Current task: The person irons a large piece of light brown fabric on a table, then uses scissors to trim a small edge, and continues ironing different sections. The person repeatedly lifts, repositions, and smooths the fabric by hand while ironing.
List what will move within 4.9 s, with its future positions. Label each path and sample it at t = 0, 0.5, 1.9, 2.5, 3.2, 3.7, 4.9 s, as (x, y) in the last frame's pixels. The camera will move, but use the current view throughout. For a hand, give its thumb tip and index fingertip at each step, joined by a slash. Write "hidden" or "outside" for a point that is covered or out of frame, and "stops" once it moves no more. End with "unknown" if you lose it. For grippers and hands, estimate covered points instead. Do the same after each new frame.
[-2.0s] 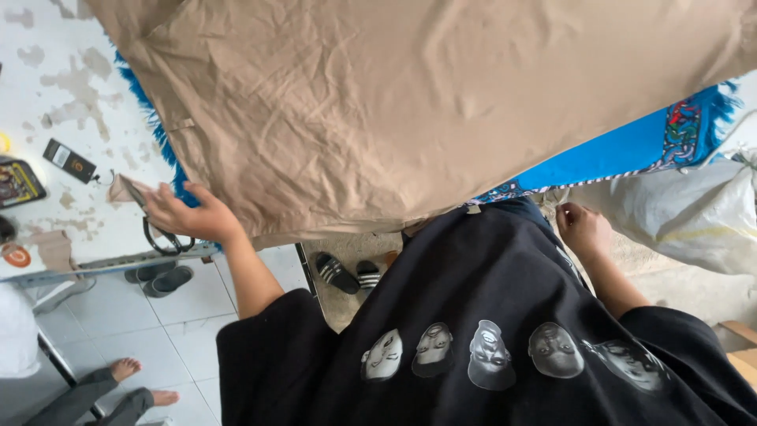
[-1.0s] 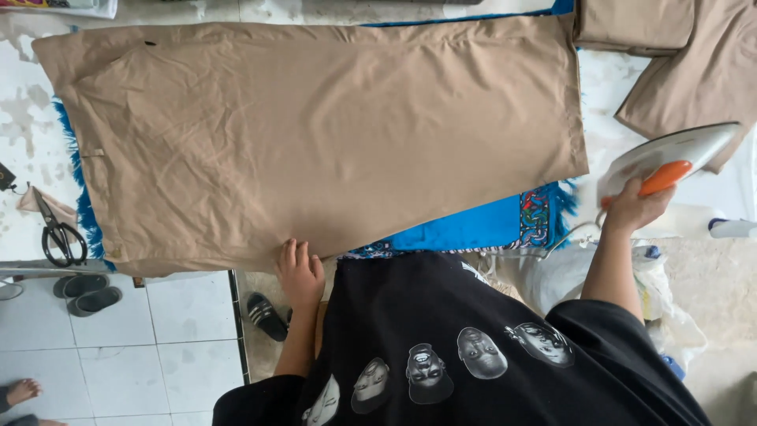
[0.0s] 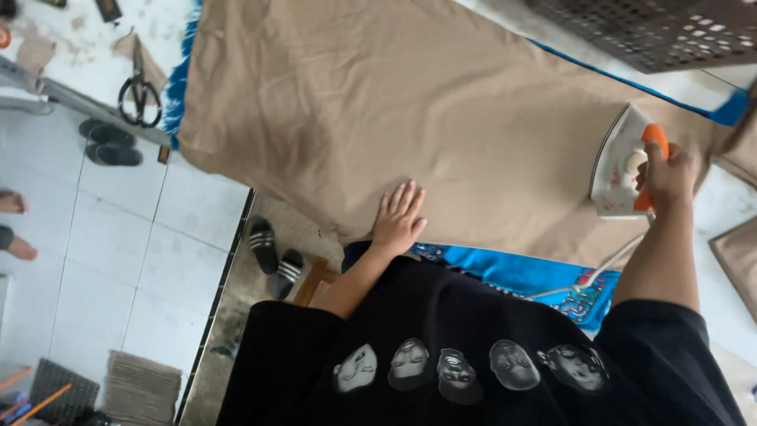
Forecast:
white iron with orange handle: (630, 166) (374, 154) (282, 19) outside (363, 11) (342, 150) (351, 35)
left hand: (426, 220)/(423, 190) (246, 100)/(220, 71) (215, 98)/(205, 71) (218, 98)/(203, 67) (215, 98)/(207, 72) (219, 99)/(204, 70) (212, 97)/(202, 69)
right hand: (650, 139)/(652, 148) (371, 161)/(385, 149) (271, 14)/(297, 14) outside outside (335, 151)/(361, 157) (343, 8)/(366, 30)

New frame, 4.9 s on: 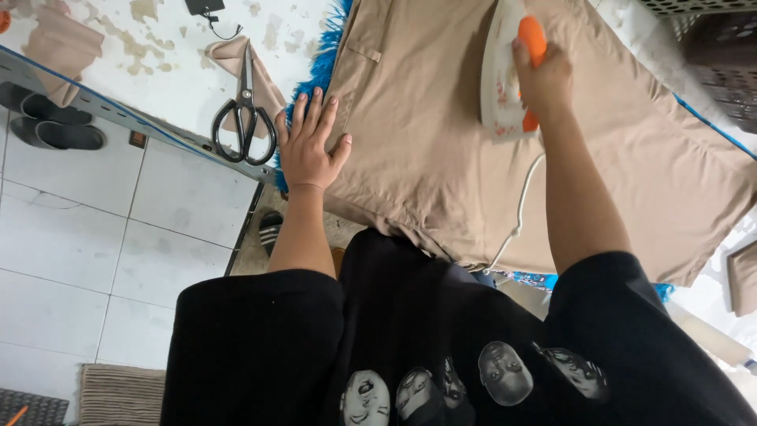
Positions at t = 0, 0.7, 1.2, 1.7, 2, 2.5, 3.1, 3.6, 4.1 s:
white iron with orange handle: (515, 71) (556, 54) (500, 180) (529, 84) (459, 178) (441, 121) (379, 177) (424, 194) (436, 214)
left hand: (347, 135)/(335, 97) (348, 134)/(336, 98) (348, 137)/(336, 102) (344, 136)/(333, 101) (334, 133)/(325, 99) (331, 135)/(326, 105) (314, 187)/(296, 169) (344, 186)/(305, 175) (343, 181)/(307, 171)
right hand: (517, 41)/(533, 67) (546, 39)/(575, 39) (494, 189)/(512, 180) (515, 93)/(535, 90) (456, 187)/(477, 184) (433, 102)/(456, 128) (366, 174)/(399, 184) (421, 198)/(445, 191) (431, 218)/(452, 217)

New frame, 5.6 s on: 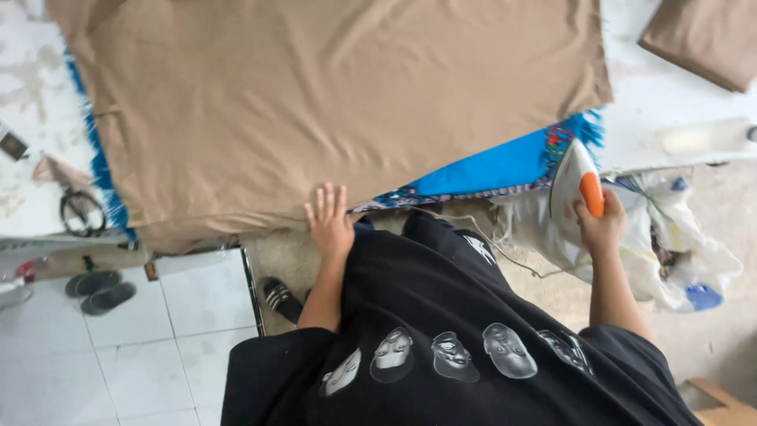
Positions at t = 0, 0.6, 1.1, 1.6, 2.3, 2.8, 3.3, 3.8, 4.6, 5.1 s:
light brown trousers: (337, 83) (337, 83) (337, 83) (338, 156) (322, 148) (306, 157) (311, 151) (311, 150) (302, 144) (330, 117)
white iron with orange handle: (580, 192) (653, 137) hidden hidden hidden hidden hidden hidden hidden hidden
left hand: (349, 217)/(342, 186) (345, 230)/(336, 226) (286, 265)/(279, 265) (202, 246)/(162, 249) (192, 240)/(181, 240) (165, 300)/(161, 282) (103, 300)/(154, 273) (204, 302)/(210, 301) (122, 269)/(133, 258) (79, 159)/(125, 130)
right hand: (579, 200)/(591, 197) (664, 142)/(687, 151) (591, 204)/(599, 206) (358, 248)/(367, 226) (374, 274)/(385, 269) (387, 283)/(410, 283) (412, 267)/(418, 271) (430, 273)/(439, 279) (485, 247)/(490, 245) (436, 110)/(448, 87)

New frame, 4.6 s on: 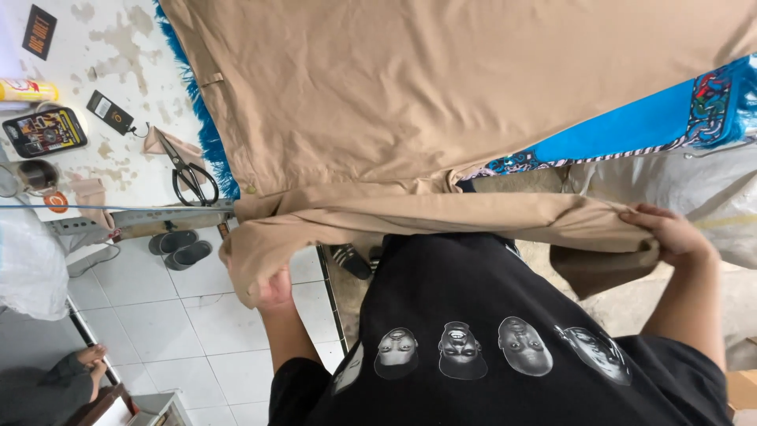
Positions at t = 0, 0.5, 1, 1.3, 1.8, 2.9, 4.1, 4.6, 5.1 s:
light brown trousers: (414, 101) (441, 62) (457, 51) (467, 12) outside (479, 18) (456, 12) (448, 43) (469, 6)
left hand: (251, 242)/(260, 230) (220, 134)/(249, 95) (362, 118)/(352, 128) (338, 114)/(332, 119) outside (456, 166)/(448, 158) outside outside outside
right hand: (623, 214)/(623, 210) (590, 54)/(614, 24) (577, 170)/(587, 162) (655, 154)/(655, 149) outside outside outside unknown

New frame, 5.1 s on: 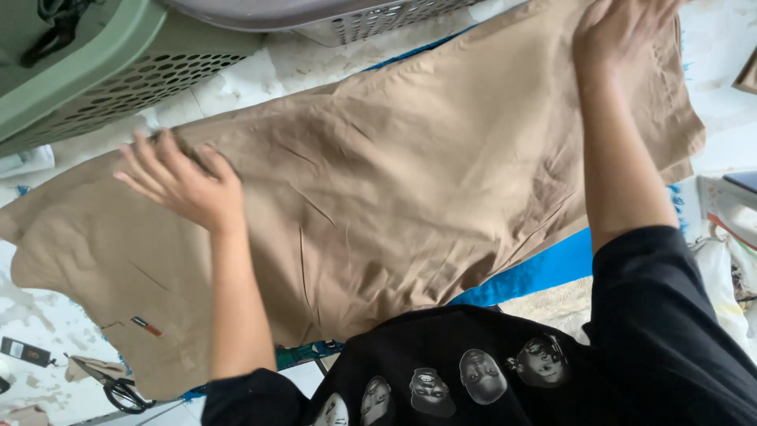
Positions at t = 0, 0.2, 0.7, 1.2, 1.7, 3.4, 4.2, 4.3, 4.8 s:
light brown trousers: (361, 195) (361, 193) (375, 206) (361, 215) (354, 211) (374, 191) (378, 196) (377, 190) (369, 202)
left hand: (204, 156)/(178, 134) (421, 261)/(407, 223) (414, 321)/(417, 303) (384, 343)/(375, 337) (368, 358)/(372, 353) (305, 121)/(297, 99) (391, 133)/(375, 99) (408, 173)/(394, 144) (420, 321)/(417, 287)

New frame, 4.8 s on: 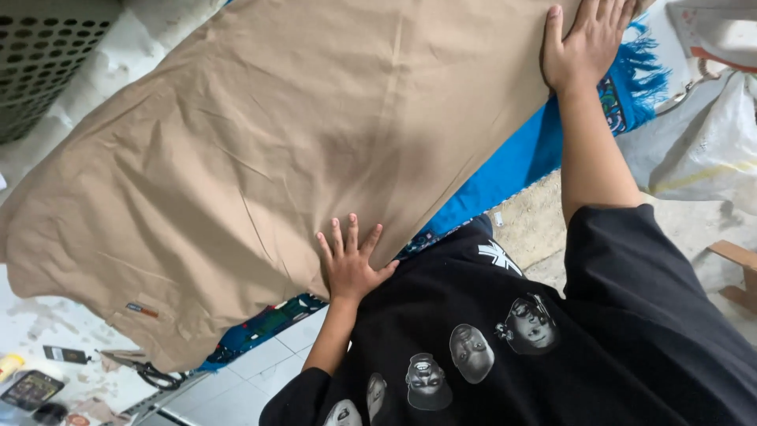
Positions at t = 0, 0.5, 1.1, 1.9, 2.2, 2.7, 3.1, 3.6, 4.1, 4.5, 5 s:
light brown trousers: (307, 148) (294, 189) (299, 204) (284, 216) (272, 206) (253, 200) (268, 195) (272, 194) (273, 165) (260, 165) (284, 179)
left hand: (395, 257)/(378, 222) (320, 330)/(296, 321) (166, 349)/(183, 344) (138, 355)/(136, 361) (127, 357)/(100, 382) outside/(4, 273) (5, 250)/(8, 252) (22, 227)/(20, 209) outside (7, 216)/outside (202, 274)/(178, 256)

